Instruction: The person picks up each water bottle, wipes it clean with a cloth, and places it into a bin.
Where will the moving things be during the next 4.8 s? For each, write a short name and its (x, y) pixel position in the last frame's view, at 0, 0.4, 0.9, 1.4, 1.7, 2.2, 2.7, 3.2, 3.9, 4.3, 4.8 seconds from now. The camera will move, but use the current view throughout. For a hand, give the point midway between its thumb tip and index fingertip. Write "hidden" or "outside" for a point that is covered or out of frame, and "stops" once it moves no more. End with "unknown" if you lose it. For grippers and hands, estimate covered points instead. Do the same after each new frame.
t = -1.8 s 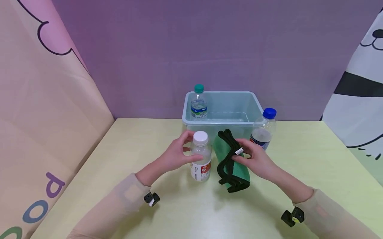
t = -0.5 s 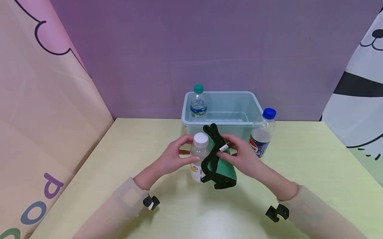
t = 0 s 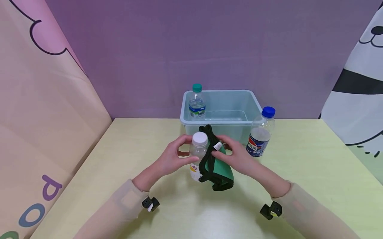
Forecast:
green cloth with black trim: (216, 159) (220, 171) (219, 170) (217, 158) (216, 159) (220, 175) (218, 167) (216, 157) (219, 173) (217, 168) (214, 158)
right hand: (208, 144) (207, 154) (208, 153) (207, 143) (207, 145) (206, 161) (208, 151) (206, 144) (206, 158) (207, 153) (207, 145)

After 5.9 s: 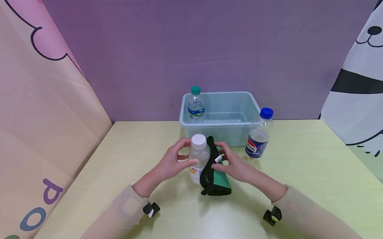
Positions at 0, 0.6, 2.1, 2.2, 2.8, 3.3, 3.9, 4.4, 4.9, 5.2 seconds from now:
green cloth with black trim: (215, 170) (215, 171) (221, 167) (221, 168) (227, 168) (230, 168) (228, 167) (221, 164) (215, 165) (216, 170)
right hand: (207, 154) (207, 155) (213, 152) (214, 152) (221, 153) (224, 155) (223, 154) (215, 150) (207, 149) (207, 153)

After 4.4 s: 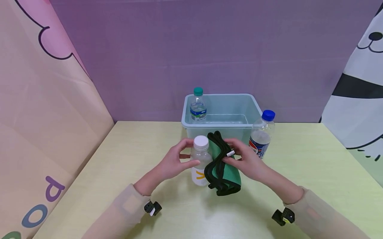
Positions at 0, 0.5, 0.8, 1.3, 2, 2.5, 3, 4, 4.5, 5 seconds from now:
green cloth with black trim: (223, 165) (216, 166) (217, 170) (220, 176) (215, 165) (220, 178) (218, 161) (219, 177) (216, 161) (226, 168)
right hand: (216, 150) (209, 150) (209, 154) (208, 159) (208, 149) (208, 163) (210, 150) (209, 164) (209, 149) (218, 156)

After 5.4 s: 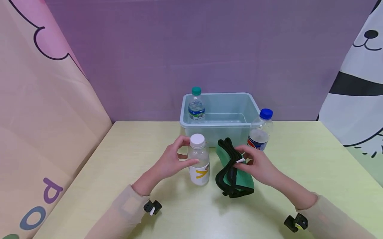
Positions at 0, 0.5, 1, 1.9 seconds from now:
clear bottle with white cap: (199, 161) (196, 159) (196, 150) (207, 107)
green cloth with black trim: (234, 169) (244, 172) (252, 173) (254, 173)
left hand: (191, 150) (190, 147) (191, 138) (199, 93)
right hand: (227, 159) (236, 161) (244, 163) (249, 161)

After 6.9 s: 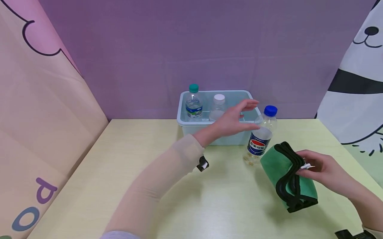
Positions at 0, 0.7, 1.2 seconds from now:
green cloth with black trim: (288, 177) (300, 168) (294, 167)
left hand: (252, 115) (260, 120) (253, 125)
right hand: (285, 164) (296, 156) (290, 155)

